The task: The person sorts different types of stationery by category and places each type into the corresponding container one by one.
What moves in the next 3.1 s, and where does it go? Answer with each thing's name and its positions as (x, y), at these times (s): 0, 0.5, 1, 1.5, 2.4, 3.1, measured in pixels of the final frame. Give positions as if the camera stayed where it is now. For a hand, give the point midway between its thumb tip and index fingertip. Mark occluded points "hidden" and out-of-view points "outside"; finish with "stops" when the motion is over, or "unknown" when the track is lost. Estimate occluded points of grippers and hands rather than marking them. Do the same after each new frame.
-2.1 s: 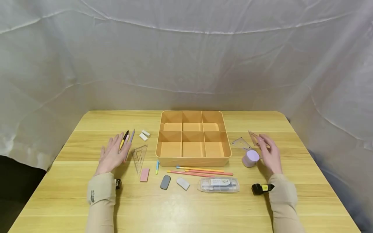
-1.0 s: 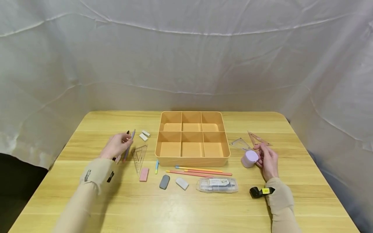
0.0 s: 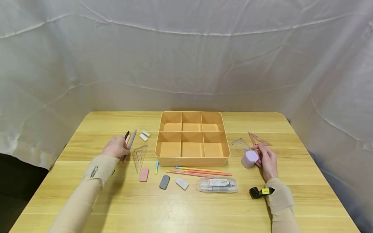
purple pencil: (130, 145) (130, 144) (127, 139) (129, 132) (148, 116) (157, 122)
left hand: (129, 153) (130, 155) (127, 150) (129, 140) (140, 123) (153, 122)

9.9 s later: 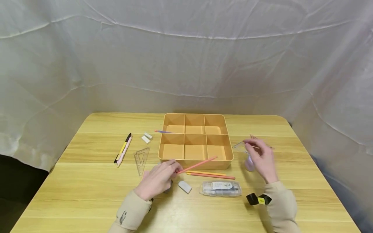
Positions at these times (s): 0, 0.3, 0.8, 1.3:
red pencil with yellow cap: (194, 166) (191, 161) (187, 155) (181, 144)
left hand: (179, 174) (179, 173) (179, 170) (174, 161)
right hand: (246, 143) (230, 145) unknown

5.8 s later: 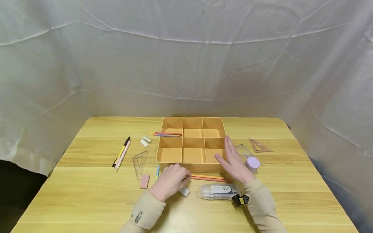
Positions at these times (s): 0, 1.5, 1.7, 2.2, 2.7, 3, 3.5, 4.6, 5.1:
left hand: (190, 180) (186, 178) (187, 178) (185, 179) (184, 180) (183, 180) (183, 181) stops

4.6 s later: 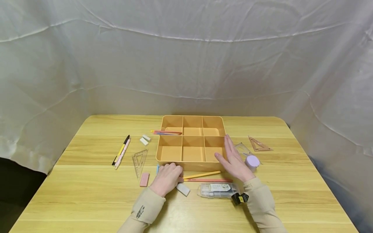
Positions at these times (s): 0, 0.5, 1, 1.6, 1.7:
yellow pencil with blue cap: (197, 175) (196, 176) (192, 172) (184, 147) hidden
left hand: (183, 180) (181, 180) (175, 180) (171, 165) unknown

